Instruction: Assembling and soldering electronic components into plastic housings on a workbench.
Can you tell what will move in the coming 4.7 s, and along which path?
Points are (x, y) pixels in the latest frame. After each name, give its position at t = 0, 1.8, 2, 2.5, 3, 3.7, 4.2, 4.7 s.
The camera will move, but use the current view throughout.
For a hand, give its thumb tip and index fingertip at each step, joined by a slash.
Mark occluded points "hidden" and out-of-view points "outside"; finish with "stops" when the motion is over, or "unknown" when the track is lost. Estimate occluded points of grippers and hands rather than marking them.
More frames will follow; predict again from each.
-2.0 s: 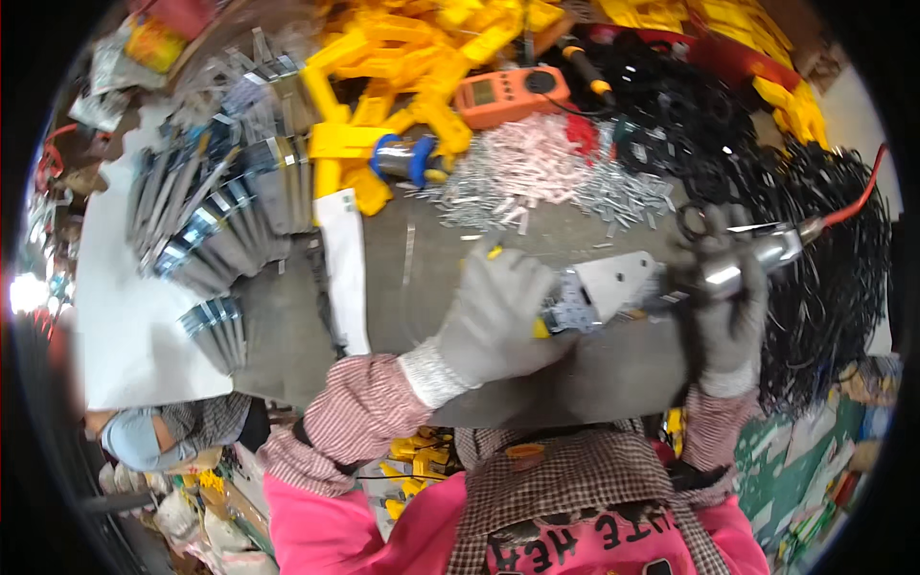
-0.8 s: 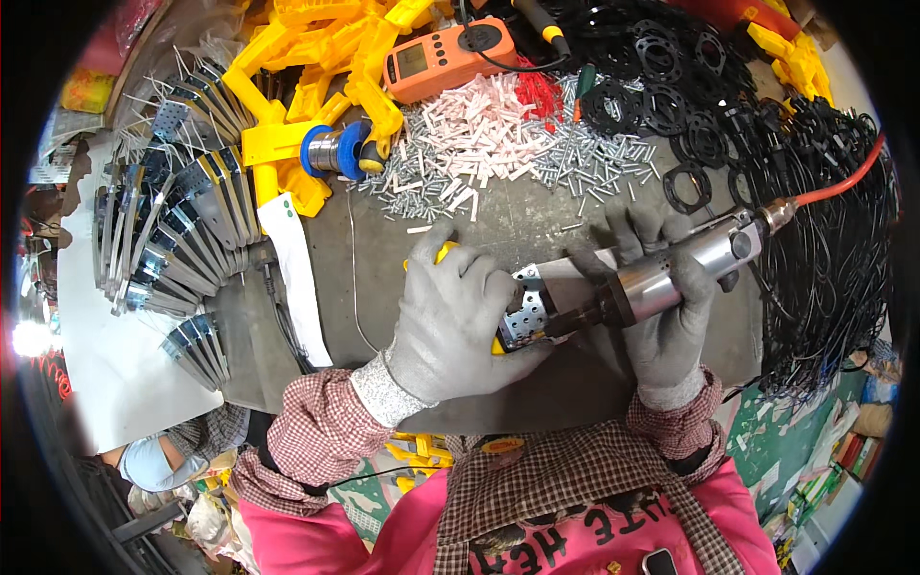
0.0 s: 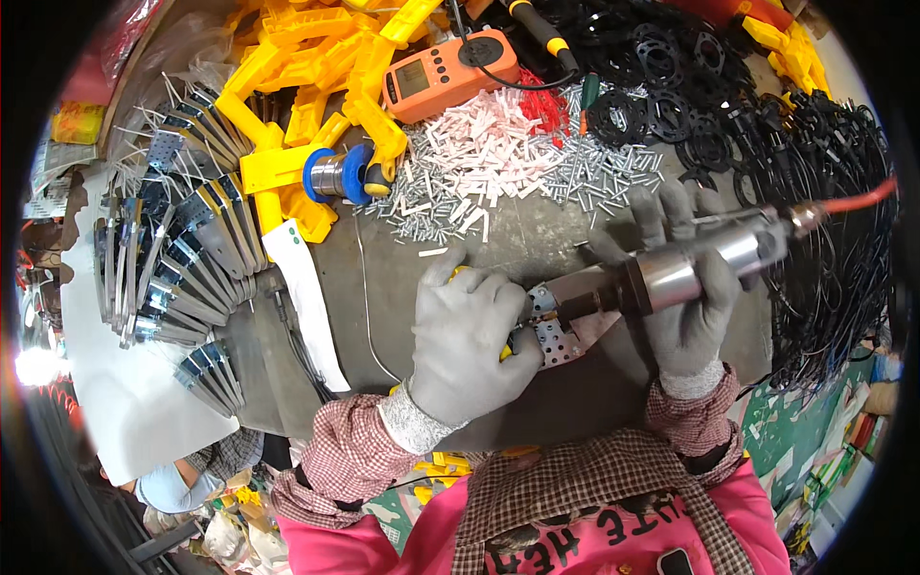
yellow-handled heating tool with metal plate: (535, 328) (521, 374) (519, 374) (519, 371) (516, 370) (453, 352) (661, 240) (458, 359)
silver pneumatic screwdriver: (678, 273) (679, 295) (676, 294) (694, 310) (683, 323) (740, 243) (761, 273) (761, 273)
left hand: (514, 330)/(515, 315) (457, 415)/(433, 385) (456, 416)/(434, 388) (460, 412)/(437, 385) (460, 410)/(438, 382) (406, 411)/(382, 387) (462, 304)/(417, 232) (511, 418)/(509, 388)
right hand: (661, 292)/(687, 238) (713, 275)/(690, 222) (705, 276)/(682, 228) (700, 276)/(677, 226) (706, 294)/(687, 249) (754, 202)/(746, 177) (411, 427)/(392, 410) (300, 311)/(286, 285)

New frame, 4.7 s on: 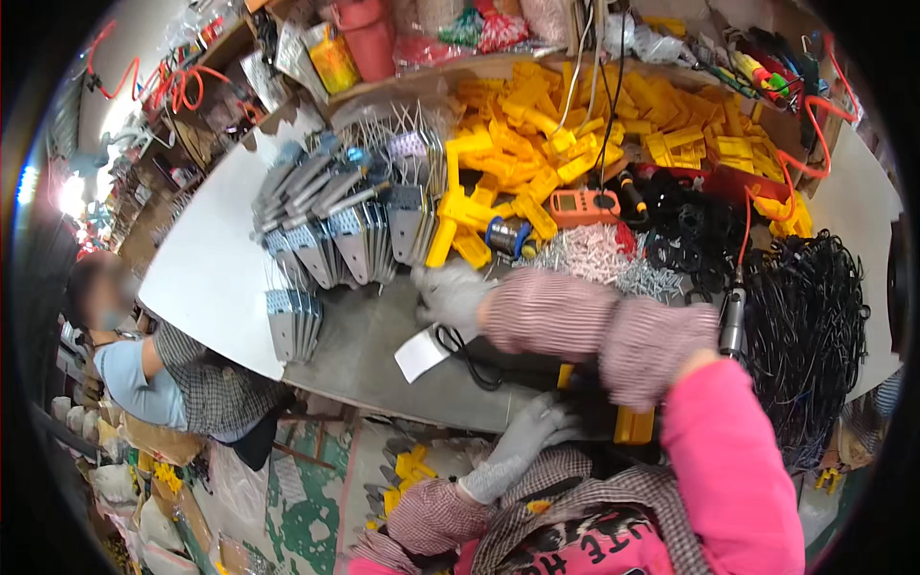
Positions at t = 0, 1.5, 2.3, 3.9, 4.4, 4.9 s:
yellow-handled heating tool with metal plate: (630, 417) (630, 417) (630, 417) (548, 332) (406, 551) hidden
white sticker backing strip: (423, 352) (473, 301) (476, 282) (444, 304) stops
left hand: (564, 417)/(566, 397) (471, 288)/(465, 263) (473, 261)/(480, 258) (593, 324)/(585, 303) (437, 556)/(431, 551) (446, 336)/(451, 334)
right hand: (425, 309)/(426, 287) (492, 275)/(497, 262) (504, 256)/(509, 249) (583, 211)/(585, 203) (575, 457)/(534, 447) (569, 400)/(559, 398)

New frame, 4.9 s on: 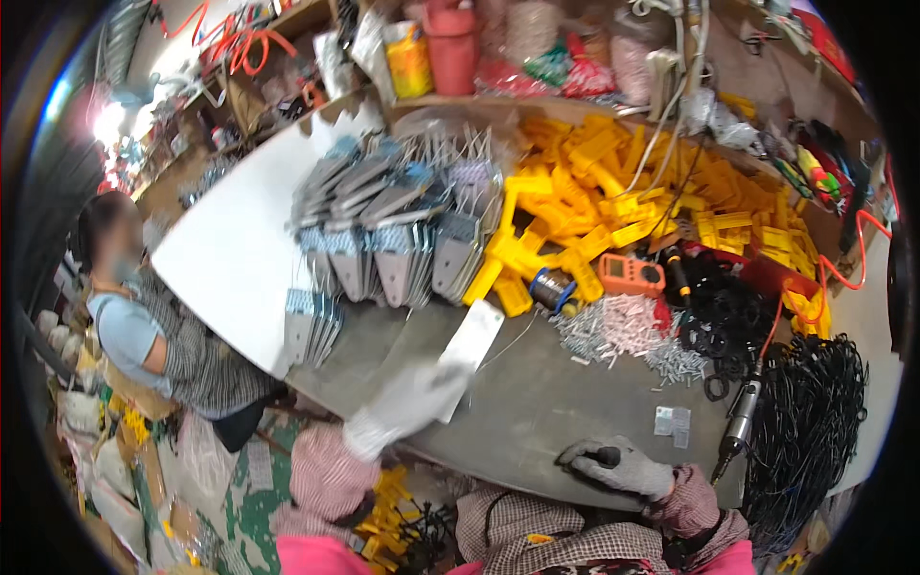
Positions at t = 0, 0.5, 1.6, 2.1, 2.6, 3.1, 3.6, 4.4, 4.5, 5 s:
perforated metal heating plate: hidden (633, 376) (655, 432) (639, 439) (622, 446) (623, 445) (609, 447) (621, 444) (615, 445) (605, 458)
yellow plastic housing half: (507, 254) (507, 254) (507, 254) (507, 254) (507, 254) (547, 219) (549, 441) (545, 444) (540, 450) (549, 466)
black plastic ring spacer: hidden hidden (530, 435) (563, 446) (582, 455) (587, 443) (572, 445) (587, 441) hidden hidden
left hand: (464, 381)/(468, 378) (589, 344)/(609, 319) (531, 447)/(546, 402) (549, 471)/(583, 402) (577, 472)/(617, 426) (571, 465)/(583, 396) (557, 449)/(557, 403) (539, 491)/(589, 430) (534, 499)/(585, 440) (546, 510)/(587, 454)
right hand: (575, 467)/(564, 462) (548, 493)/(538, 474) (586, 441)/(582, 414) (568, 461)/(567, 435) (626, 403)/(620, 386) (549, 248)/(556, 220) (621, 463)/(633, 416) (675, 372)/(680, 359) (663, 390)/(668, 377) (597, 457)/(597, 437)

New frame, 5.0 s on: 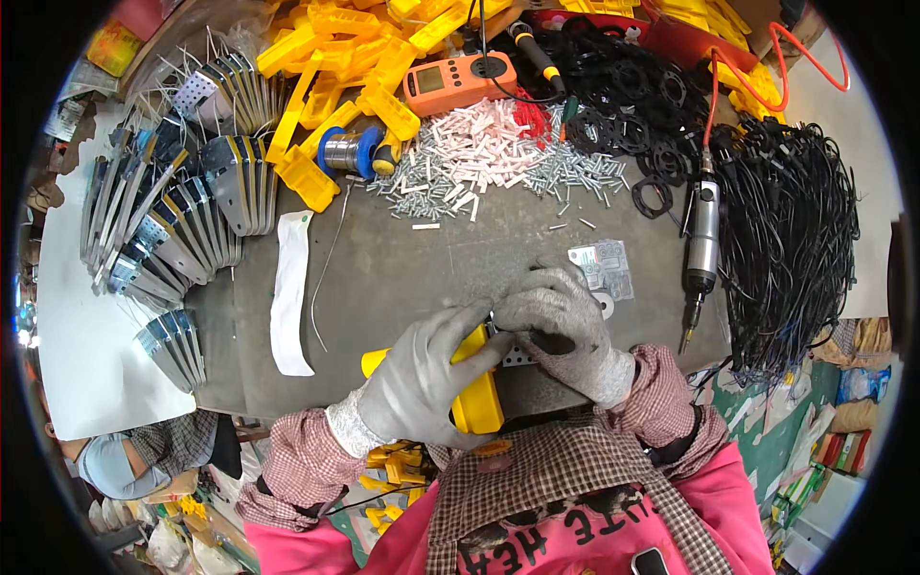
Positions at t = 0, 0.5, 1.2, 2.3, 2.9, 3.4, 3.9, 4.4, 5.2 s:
silver pneumatic screwdriver: (703, 241) (703, 241) (703, 241) (717, 234) (630, 269) (627, 278) (639, 293) (636, 292) (640, 234)
perforated metal heating plate: (529, 342) (543, 319) (530, 310) (553, 319) (543, 326) (541, 322) (538, 314) (539, 313) (570, 277)
yellow plastic housing half: (463, 371) (469, 372) (472, 386) (482, 376) (478, 383) (481, 386) (484, 390) (483, 394) (545, 400)
left hand: (480, 430)/(500, 348) (481, 418)/(503, 346) (486, 419)/(502, 325) (496, 424)/(517, 349) (491, 434)/(511, 356) (492, 435)/(514, 352) (494, 433)/(503, 332) (492, 432)/(503, 331) (573, 347)/(539, 316)
right hand: (517, 342)/(504, 322) (597, 228)/(604, 209) (530, 357)/(521, 342) (706, 249)/(713, 210) (662, 238)/(639, 221) (661, 250)/(646, 220) (670, 261)/(651, 235) (672, 261)/(654, 238) (688, 185)/(648, 186)

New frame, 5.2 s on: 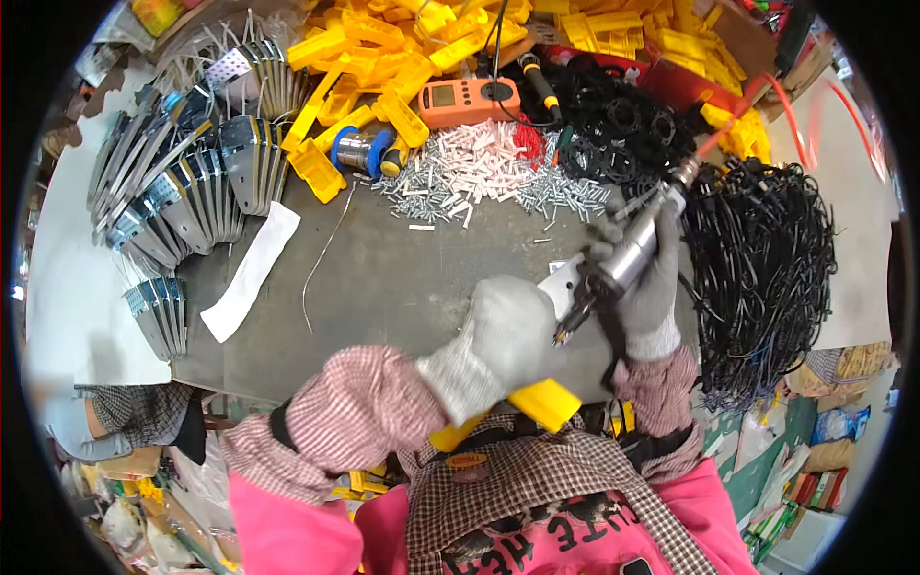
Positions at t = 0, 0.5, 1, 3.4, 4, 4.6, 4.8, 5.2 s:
silver pneumatic screwdriver: (628, 254) (682, 188) (680, 210) stops
perforated metal heating plate: (561, 287) (478, 270) (457, 321) (450, 346) (443, 342) stops
yellow plastic housing half: (525, 402) (543, 342) (525, 336) (497, 351) stops
black plastic ring spacer: hidden (514, 301) hidden (456, 345) (457, 353) stops
black power cord: hidden hidden hidden (652, 313) (584, 268) (570, 261) (565, 263) (558, 261)
left hand: (557, 355)/(528, 323) (503, 301)/(510, 298) (421, 235)/(434, 215) (440, 315)/(448, 306) (564, 268)/(565, 250) (504, 234)/(506, 218) (497, 246)/(502, 228) (503, 264)/(515, 242)
right hand: (676, 216)/(640, 214) (673, 169)/(686, 159) (564, 342)/(553, 301) (672, 305)/(662, 287) (575, 288)/(566, 237) (545, 268)/(541, 261) (541, 273)/(534, 252) (547, 277)/(536, 264)

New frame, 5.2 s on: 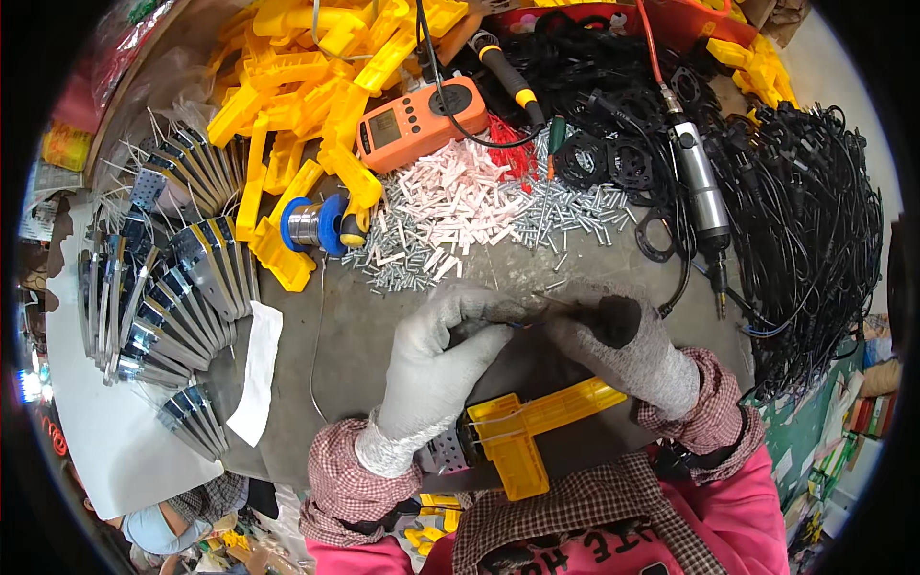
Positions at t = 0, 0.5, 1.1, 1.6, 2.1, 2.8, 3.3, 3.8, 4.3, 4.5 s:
black power cord: (563, 312) (564, 315) (561, 319) (557, 291) (574, 309) (554, 330) (560, 323) (567, 308) (549, 311) (588, 265)
small white insulating sleeve: hidden hidden hidden (507, 288) (519, 372) (527, 400) (525, 352) (502, 323) hidden hidden
small white insulating sleeve: hidden hidden hidden hidden hidden (504, 332) (519, 318) (533, 304) hidden hidden
left hand: (497, 335)/(505, 305) (510, 338)/(513, 315) (505, 350)/(521, 330) (433, 273)/(432, 256) (380, 247)/(375, 235) (495, 336)/(503, 315) (498, 332)/(518, 319) (538, 330)/(521, 286) (525, 311)/(514, 307) (374, 336)/(378, 348)
right hand: (554, 334)/(538, 318) (543, 335)/(528, 313) (544, 350)/(529, 323) (557, 317)/(536, 289) (553, 315)/(544, 309) (550, 333)/(536, 350) (558, 321)/(548, 336) (570, 301)/(547, 235) (540, 352)/(513, 314) (583, 316)/(566, 271)

